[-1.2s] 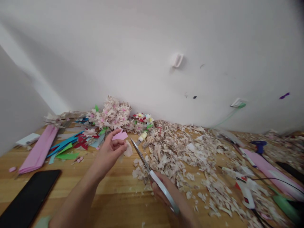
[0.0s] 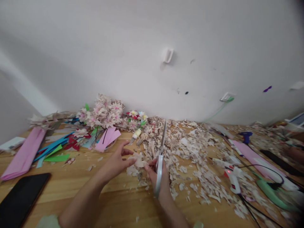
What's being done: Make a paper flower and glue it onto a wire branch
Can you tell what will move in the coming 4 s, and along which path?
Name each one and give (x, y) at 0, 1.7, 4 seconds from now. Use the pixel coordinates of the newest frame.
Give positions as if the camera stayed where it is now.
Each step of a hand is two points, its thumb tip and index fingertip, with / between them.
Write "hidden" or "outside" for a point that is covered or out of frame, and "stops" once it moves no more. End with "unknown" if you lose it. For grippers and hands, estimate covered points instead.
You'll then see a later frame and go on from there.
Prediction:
white-handled scissors: (161, 157) (139, 167) (139, 169)
thin pale papery piece: (140, 162) (117, 134) (117, 141)
left hand: (137, 160)/(131, 143) (116, 137)/(108, 130) (119, 140)/(109, 131)
right hand: (145, 163)/(152, 164) (139, 179)/(137, 176) (136, 181)/(136, 179)

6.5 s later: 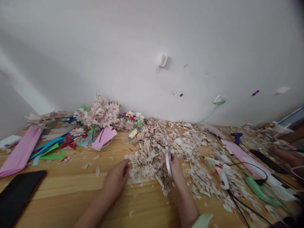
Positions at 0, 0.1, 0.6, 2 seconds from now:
white-handled scissors: (167, 149) (166, 149) (161, 150) (151, 154)
left hand: (126, 170)/(131, 161) (130, 168)/(133, 158) (137, 161)/(141, 153) (136, 173)/(132, 161)
right hand: (162, 154)/(164, 157) (162, 155)/(163, 157) (158, 156)/(160, 156) (141, 167)/(147, 162)

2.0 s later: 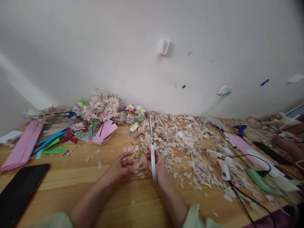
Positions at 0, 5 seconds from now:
white-handled scissors: (152, 147) (140, 163)
thin pale papery piece: (139, 165) (121, 136)
left hand: (137, 166)/(133, 154) (121, 135)/(116, 127)
right hand: (141, 160)/(148, 154) (140, 172)/(136, 171)

